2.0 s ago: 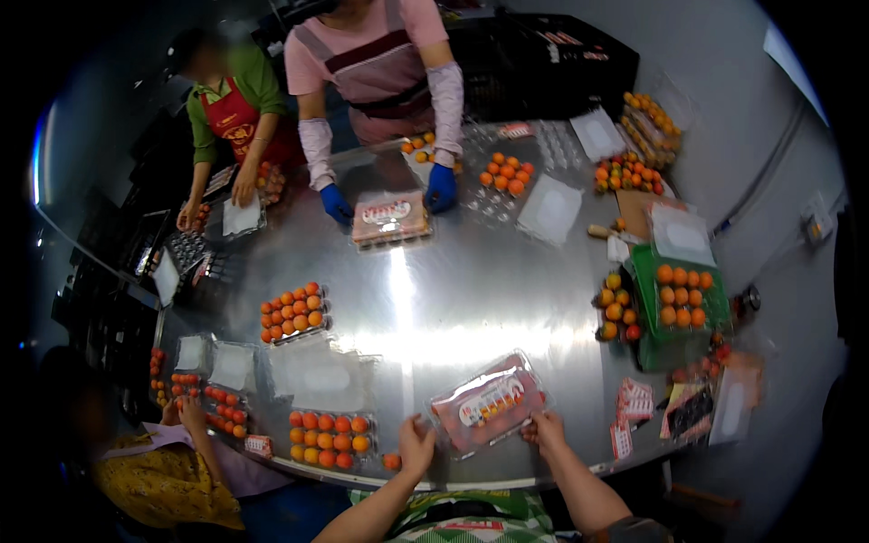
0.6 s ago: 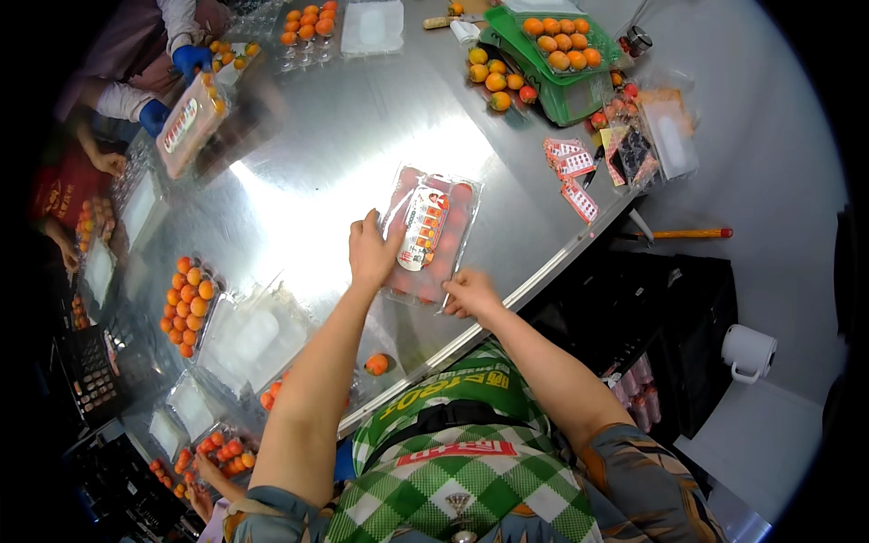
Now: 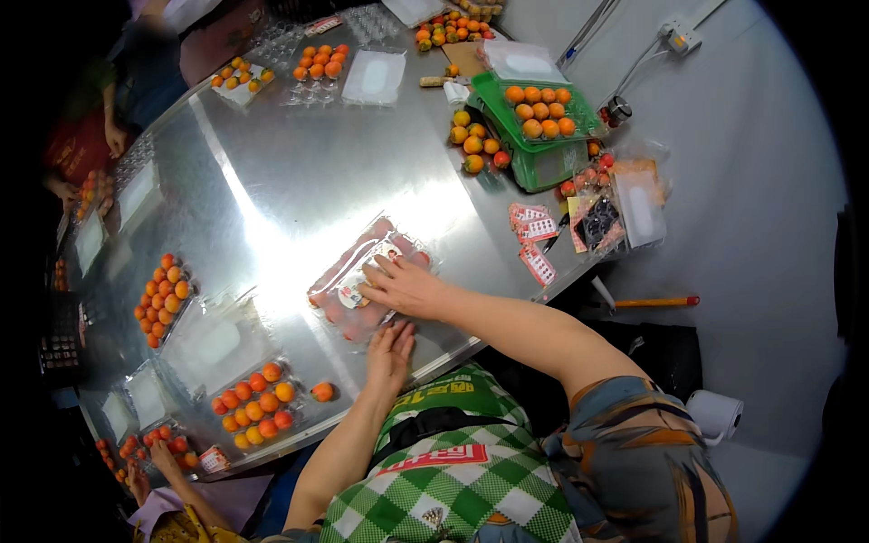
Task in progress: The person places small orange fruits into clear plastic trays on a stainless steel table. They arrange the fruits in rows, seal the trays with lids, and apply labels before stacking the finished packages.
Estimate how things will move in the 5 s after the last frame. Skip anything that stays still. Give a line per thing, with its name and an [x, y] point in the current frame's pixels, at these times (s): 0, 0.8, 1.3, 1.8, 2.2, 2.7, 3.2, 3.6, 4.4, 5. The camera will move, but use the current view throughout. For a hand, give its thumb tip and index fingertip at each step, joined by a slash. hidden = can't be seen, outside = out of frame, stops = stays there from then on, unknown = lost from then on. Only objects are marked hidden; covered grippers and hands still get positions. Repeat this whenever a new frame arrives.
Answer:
clear labelled clamshell box of red fruits: [367, 278] [360, 276] [361, 277] [378, 254] [374, 270] [373, 272] [373, 270] [370, 271] [355, 269] [362, 279]
red and white label packet: [538, 265] [538, 265] [538, 265] [538, 265] [534, 257] [531, 269] [525, 251] [501, 271] [389, 249] hidden
left hand: [387, 328]/[391, 322] [370, 316]/[370, 308] [386, 318]/[394, 326] [346, 297]/[332, 274] [341, 295]/[337, 273] [340, 296]/[336, 274] [342, 293]/[338, 273] [342, 295]/[338, 273] [347, 292]/[340, 271] [381, 344]/[369, 303]
right hand: [385, 295]/[364, 283] [373, 303]/[352, 290] [356, 273]/[355, 274] [346, 288]/[335, 283] [529, 273]/[544, 264] [530, 279]/[542, 274] [531, 264]/[530, 288] [507, 276]/[503, 293] [377, 261]/[378, 262] [410, 293]/[411, 302]

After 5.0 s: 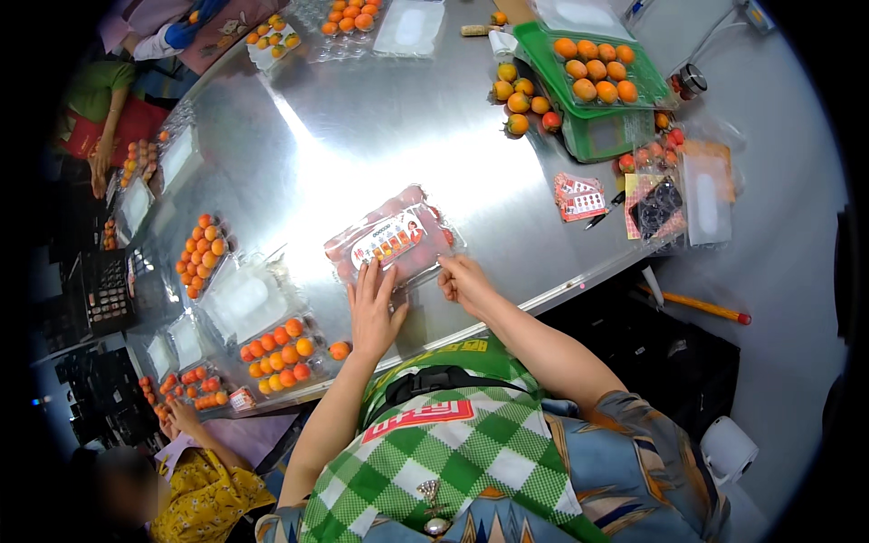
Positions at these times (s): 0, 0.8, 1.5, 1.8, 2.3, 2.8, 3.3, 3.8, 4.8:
clear labelled clamshell box of red fruits: [391, 242] [397, 248] [403, 246] [408, 240] [407, 239] [404, 240] [411, 239] [420, 248] [392, 326]
left hand: [404, 309]/[393, 268] [389, 304]/[403, 304] [379, 291]/[383, 295] [383, 285]/[387, 290] [383, 285]/[388, 288] [389, 296]/[401, 300] [352, 332]/[362, 332] [336, 338]/[343, 337] [359, 344]/[352, 299]
right hand: [441, 260]/[442, 268] [463, 215]/[462, 214] [462, 236]/[465, 241] [481, 252]/[478, 257] [476, 275]/[472, 278] [444, 276]/[436, 283] [414, 279]/[412, 284] [438, 284]/[438, 290] [386, 363]/[421, 331]

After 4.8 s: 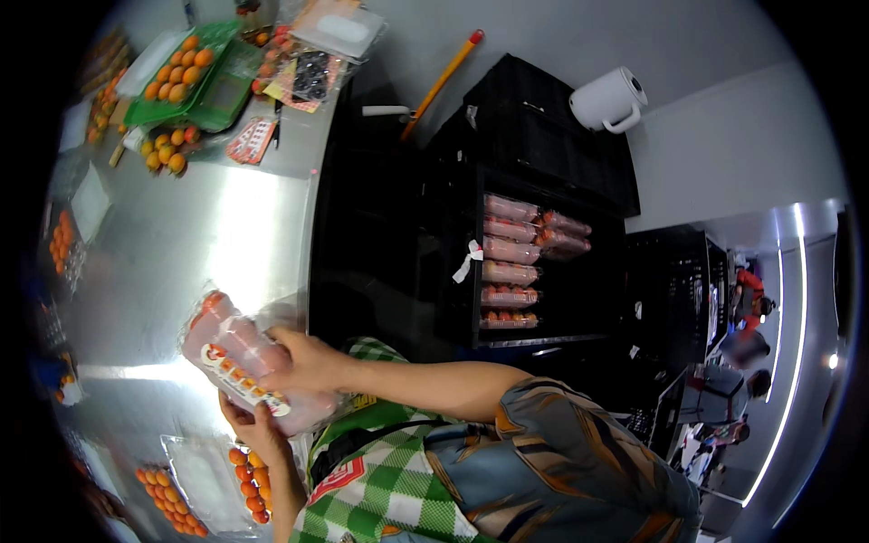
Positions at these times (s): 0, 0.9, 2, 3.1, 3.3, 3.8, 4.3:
clear labelled clamshell box of red fruits: [251, 360] [575, 278] [552, 259] hidden hidden hidden hidden
left hand: [257, 400]/[225, 383] [264, 415]/[255, 389] [368, 409]/[333, 390] [423, 378]/[382, 324] [385, 400]/[319, 352] [220, 434]/[192, 414] [256, 515]/[251, 525]
right hand: [269, 382]/[264, 335] [581, 296]/[591, 286] [557, 257]/[555, 249] [339, 310]/[326, 301] [276, 379]/[265, 372] [224, 415]/[216, 418] [151, 423]/[149, 419]

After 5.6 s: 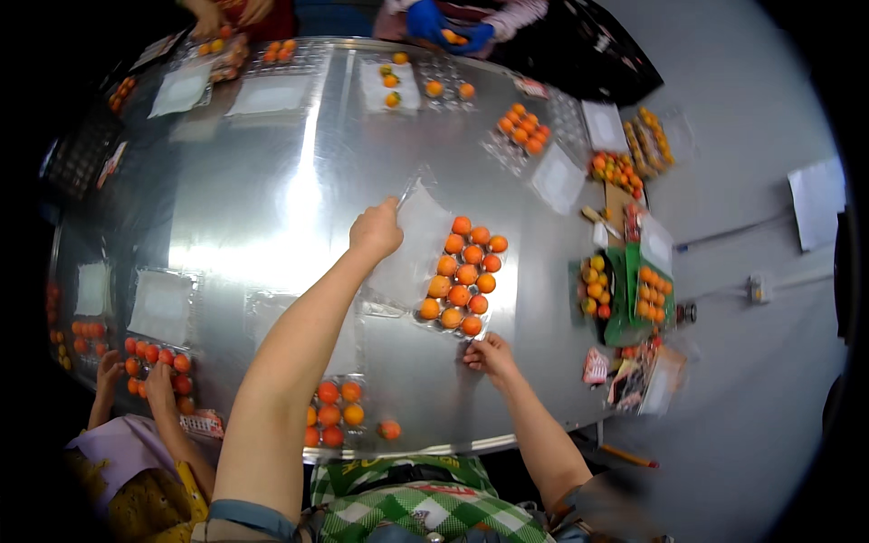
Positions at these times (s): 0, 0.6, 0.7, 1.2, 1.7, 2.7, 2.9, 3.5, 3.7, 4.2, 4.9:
clear clamshell tray for orange fruits: [437, 269] [487, 358] [480, 356] [502, 349] [467, 313] [479, 367] [475, 371] [482, 377] stops
small orange persimmon: hidden hidden hidden hidden [445, 357] [455, 371] [455, 371] [455, 371] [450, 370] [471, 398] [451, 410]
small orange persimmon: hidden hidden hidden hidden [480, 332] [488, 359] [488, 359] [488, 359] [482, 363] [508, 386] [498, 403]
small yellow-orange persimmon: hidden hidden hidden hidden [465, 345] [473, 367] stops
small red-orange persimmon: hidden hidden hidden hidden [502, 321] [509, 357] stops
small deep orange persimmon: hidden hidden hidden hidden [518, 312] [527, 355] stops
left hand: [387, 228]/[393, 205] [474, 405]/[489, 372] [467, 406]/[482, 376] [482, 366]/[492, 336] [439, 292]/[454, 279] [461, 439]/[466, 415] [452, 439]/[454, 425] [436, 378]/[432, 359] [438, 373]/[438, 354] [443, 391]/[452, 375] [444, 408]/[442, 388]
right hand: [474, 340]/[474, 344] [485, 395]/[478, 388] [483, 394]/[477, 388] [513, 385]/[500, 367] [518, 314]/[519, 303] [520, 384]/[518, 364] [512, 393]/[511, 376] [482, 374]/[486, 354] [480, 368]/[481, 351] [511, 372]/[486, 372] [502, 395]/[487, 389]

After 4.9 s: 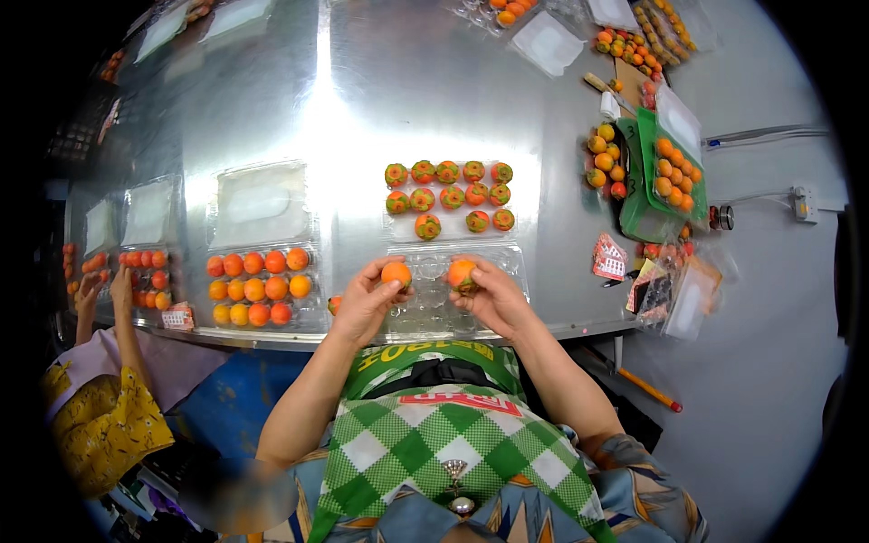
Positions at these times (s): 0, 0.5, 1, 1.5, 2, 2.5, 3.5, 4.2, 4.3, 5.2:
small orange persimmon: [463, 274] [427, 267] stops
small yellow-orange persimmon: [428, 227] [428, 227] [428, 226] [430, 279] [435, 293] [426, 284] [439, 268] [492, 255] [497, 253] [480, 261]
small red-orange persimmon: [477, 221] [477, 221] [474, 222] [475, 250] [456, 279] [481, 259] [458, 262] stops
left hand: [397, 279]/[402, 259] [402, 282]/[402, 257] [426, 246]/[425, 216] [422, 258]/[435, 262] [464, 298]/[452, 263] [422, 280]/[424, 254] [414, 258]/[438, 259] [414, 259]/[426, 279] [409, 257]/[422, 275] [402, 254]/[411, 264]
right hand: [473, 268]/[456, 261] [432, 278]/[429, 259] [477, 235]/[480, 213] [483, 267]/[474, 235] [464, 299]/[469, 267] [475, 276]/[481, 248] [463, 284]/[468, 251] [492, 263]/[490, 237] [492, 266]/[502, 238] [481, 272]/[481, 249]

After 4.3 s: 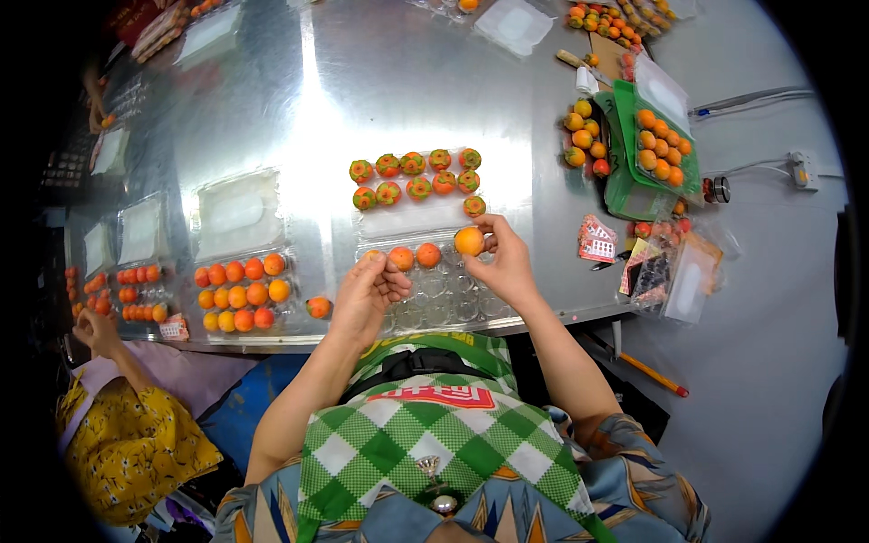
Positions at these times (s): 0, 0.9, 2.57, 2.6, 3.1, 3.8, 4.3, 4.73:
small yellow-orange persimmon: [470, 242] [456, 251] hidden hidden [454, 249] stops
small deep orange persimmon: [474, 206] [474, 206] [444, 269] [444, 269] [492, 237] [479, 245] stops
small orange persimmon: [364, 198] [364, 198] [372, 264] [372, 264] [357, 280] [372, 286] stops
left hand: [377, 252]/[391, 270] [372, 250]/[382, 259] [354, 270]/[373, 240] [354, 272]/[373, 242] [354, 283]/[368, 260] [374, 300]/[370, 277] [370, 283]/[368, 267] [386, 210]/[389, 181]
right hand: [466, 255]/[476, 226] [459, 262]/[456, 239] [442, 287]/[440, 250] [442, 286]/[439, 251] [487, 250]/[497, 225] [494, 269]/[502, 261] [485, 269]/[491, 259] [467, 196]/[471, 168]

